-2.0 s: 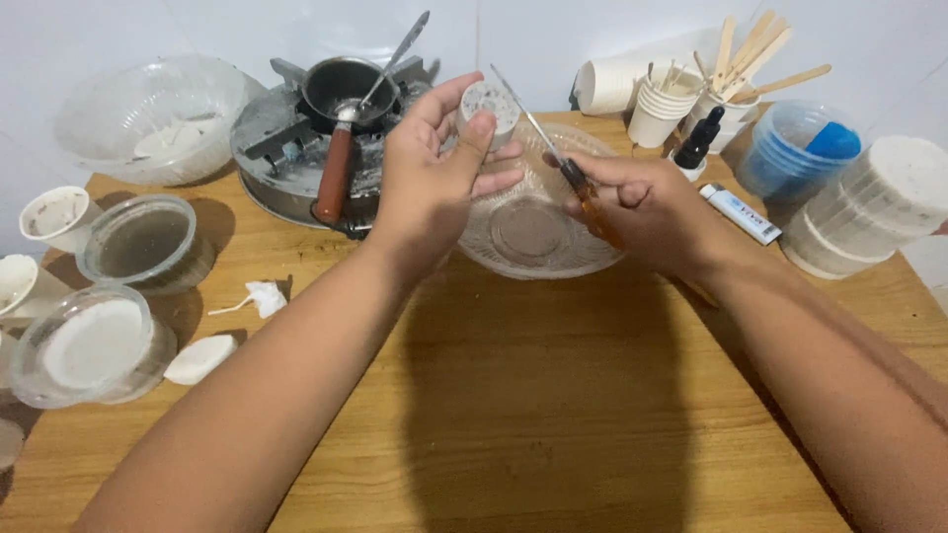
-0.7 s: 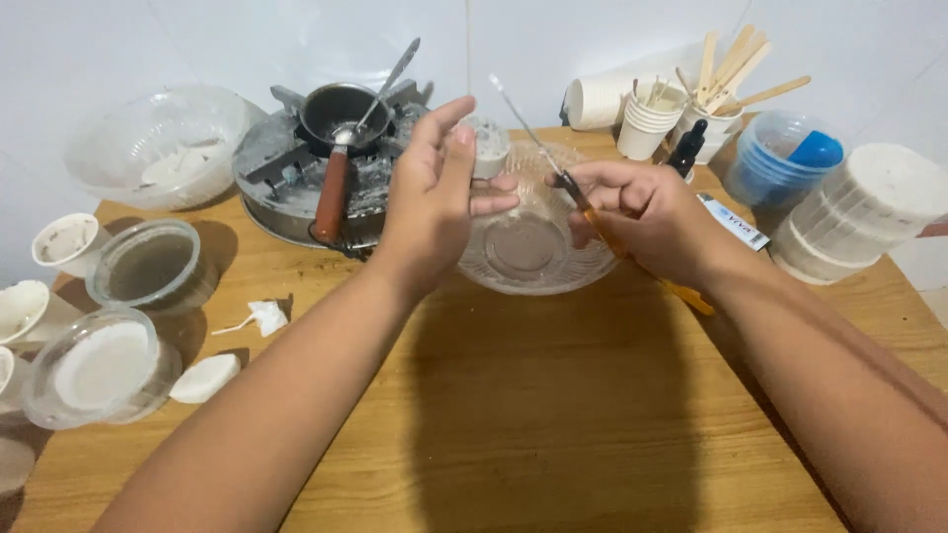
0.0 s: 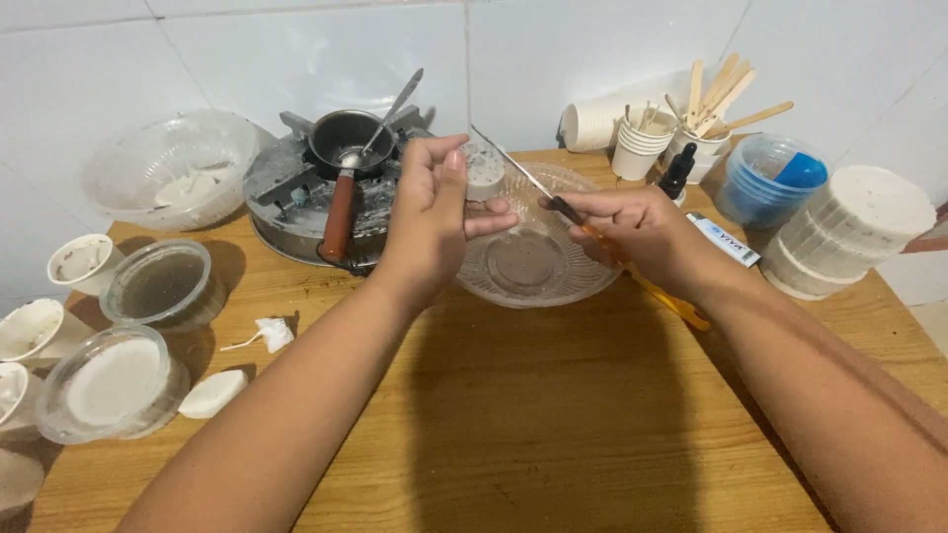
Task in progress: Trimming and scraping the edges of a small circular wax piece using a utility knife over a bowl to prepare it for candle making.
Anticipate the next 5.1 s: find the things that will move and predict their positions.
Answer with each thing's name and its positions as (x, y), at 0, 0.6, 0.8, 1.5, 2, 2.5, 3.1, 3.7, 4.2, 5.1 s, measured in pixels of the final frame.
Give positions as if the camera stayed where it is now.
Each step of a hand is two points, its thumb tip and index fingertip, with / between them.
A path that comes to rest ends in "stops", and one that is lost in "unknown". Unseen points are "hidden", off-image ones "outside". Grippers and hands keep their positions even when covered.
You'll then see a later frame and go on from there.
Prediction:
left hand: (446, 158)/(461, 140) (439, 156)/(453, 141) (438, 155)/(454, 143) (467, 160)/(453, 142) (461, 161)/(456, 142) (453, 158)/(457, 141) (453, 158)/(455, 142) (436, 153)/(456, 142) (434, 153)/(461, 145) (458, 156)/(462, 141)

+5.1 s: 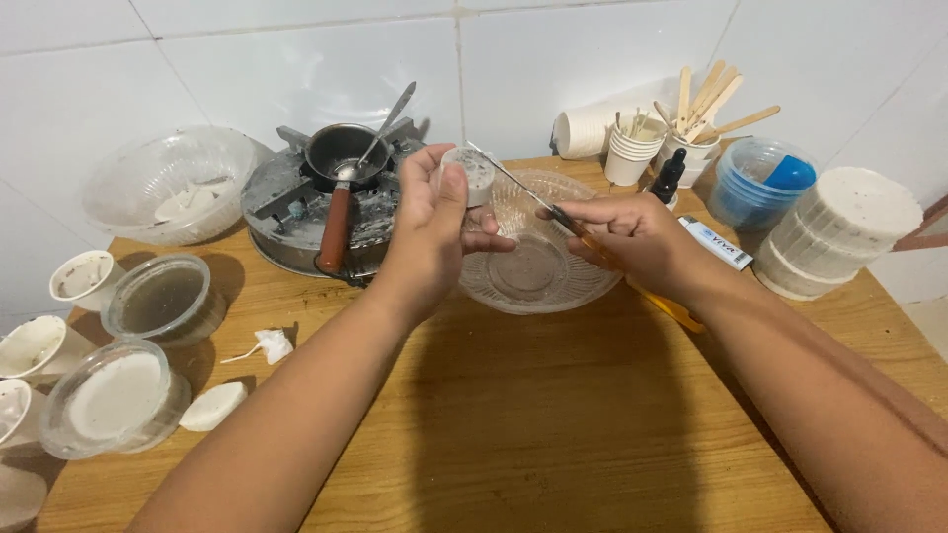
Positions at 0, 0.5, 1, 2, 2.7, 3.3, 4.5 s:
small round grey-white wax piece: (468, 175) (467, 175) (469, 177) (471, 178) (473, 179) (472, 175) (454, 259)
orange-handled scissors: (560, 216) (557, 217) (558, 217) (559, 218) (560, 221) (561, 215) (596, 293)
left hand: (450, 167)/(454, 151) (447, 167)/(448, 153) (450, 167)/(456, 154) (448, 168)/(457, 154) (450, 168)/(459, 155) (448, 165)/(458, 148) (467, 284)/(429, 221)
right hand: (568, 243)/(545, 202) (559, 253)/(539, 208) (562, 253)/(540, 209) (560, 255)/(541, 212) (557, 257)/(536, 210) (571, 251)/(554, 206) (608, 309)/(582, 329)

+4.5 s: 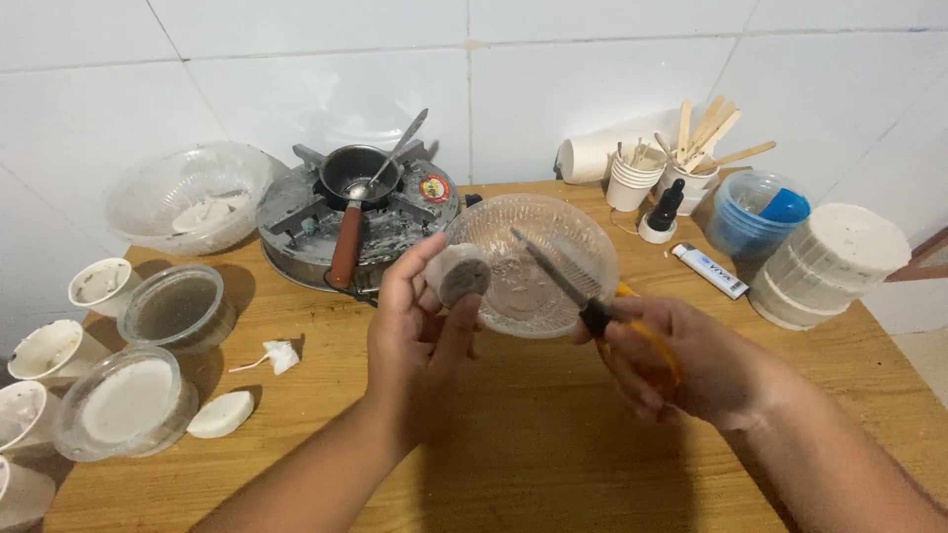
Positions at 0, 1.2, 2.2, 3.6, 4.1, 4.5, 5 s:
small round grey-white wax piece: (459, 277) (480, 257) (479, 273) (466, 252) (467, 260) (472, 263) (474, 264)
orange-handled scissors: (594, 314) (611, 233) (581, 336) (583, 342) (571, 345) stops
left hand: (471, 302)/(437, 241) (497, 296)/(486, 265) (512, 305)/(465, 243) (467, 272)/(426, 209) (495, 294)/(455, 236) (496, 300)/(459, 243) (497, 306)/(468, 242)
right hand: (605, 330)/(580, 348) (585, 269)/(612, 259) (577, 369)/(546, 326) (581, 377)/(552, 356) (566, 393)/(532, 335) stops

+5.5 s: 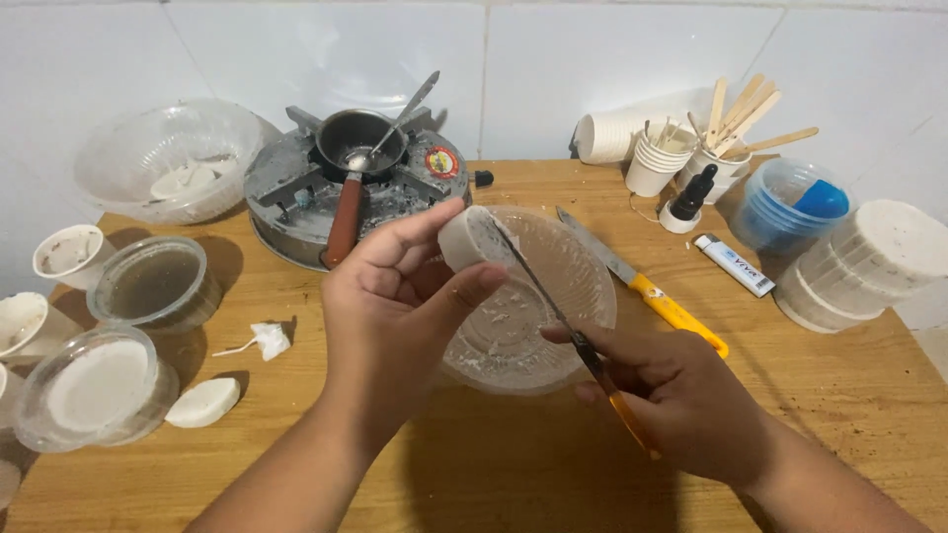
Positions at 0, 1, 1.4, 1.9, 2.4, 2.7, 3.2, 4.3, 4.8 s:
small round grey-white wax piece: (476, 241) (490, 254) (495, 256) (486, 250) (474, 245) (484, 252) (480, 250) (490, 262) (484, 260)
left hand: (494, 274)/(462, 205) (510, 287)/(484, 222) (511, 289)/(491, 225) (496, 276)/(479, 219) (464, 245)/(464, 204) (473, 252)/(480, 215) (465, 240)/(482, 216) (468, 244)/(499, 239) (454, 235)/(502, 259)
right hand: (579, 391)/(549, 334) (581, 397)/(546, 341) (579, 396)/(541, 345) (575, 401)/(541, 339) (570, 386)/(542, 336) (572, 393)/(539, 332) (567, 393)/(539, 334) (570, 394)/(540, 330) (565, 409)/(530, 335)

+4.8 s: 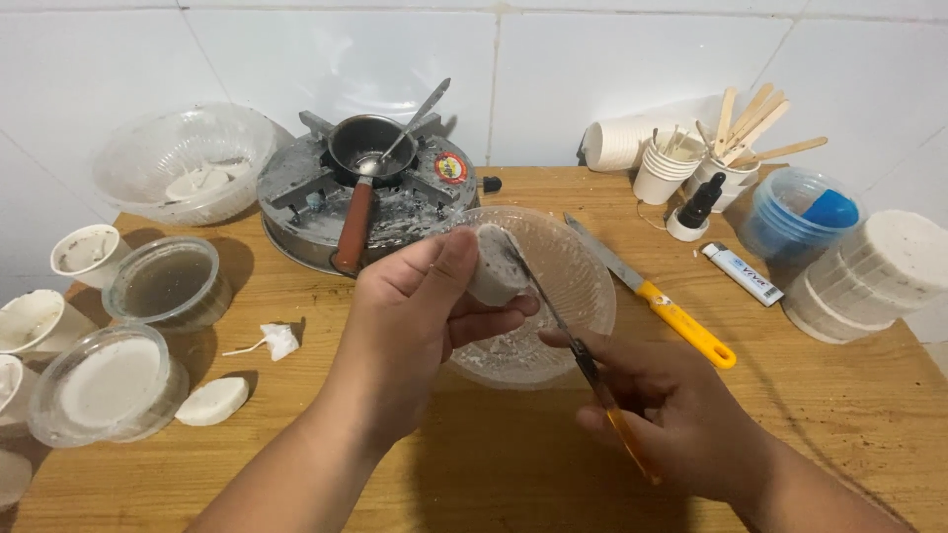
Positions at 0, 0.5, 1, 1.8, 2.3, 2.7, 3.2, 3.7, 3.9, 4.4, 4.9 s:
left hand: (467, 238)/(513, 263) (464, 236)/(511, 257) (455, 228)/(481, 282) (467, 239)/(510, 238) (462, 234)/(494, 281) (478, 242)/(512, 267) (456, 227)/(503, 262) (458, 230)/(505, 258) (467, 236)/(507, 274) (476, 239)/(516, 242) (455, 231)/(504, 227)

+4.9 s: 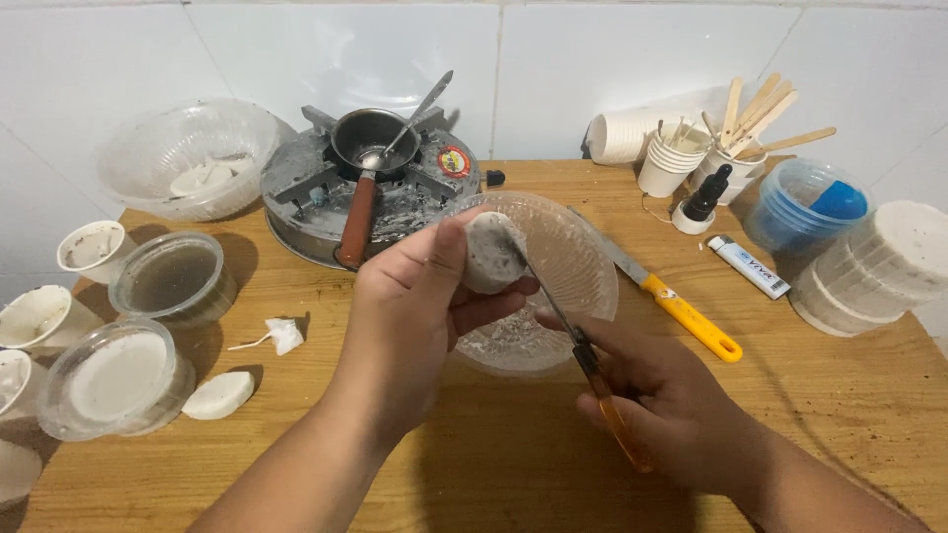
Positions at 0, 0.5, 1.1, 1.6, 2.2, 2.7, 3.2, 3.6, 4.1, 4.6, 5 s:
small round grey-white wax piece: (495, 252) (502, 256) (514, 265) (509, 258) (521, 266) (514, 260) (512, 256) (522, 272) (514, 262) stops
orange-handled scissors: (585, 355) (584, 352) (590, 357) (597, 350) (604, 361) (597, 361) (597, 356) (596, 362) stops
left hand: (457, 225)/(506, 221) (473, 234)/(515, 228) (484, 244)/(519, 229) (468, 231)/(510, 210) (496, 262)/(522, 219) (492, 251)/(520, 221) (485, 249)/(512, 217) (505, 265)/(523, 226) (488, 248)/(520, 221) (473, 239)/(512, 224) (481, 244)/(516, 222)
right hand: (577, 399)/(536, 316) (578, 395)/(538, 313) (585, 426)/(541, 359) (590, 403)/(561, 350) (597, 433)/(596, 401) (613, 402)/(603, 410) (617, 404)/(595, 407) (578, 426)/(596, 407) (592, 398)/(597, 418) (611, 407)/(586, 413) (570, 415)/(592, 412)

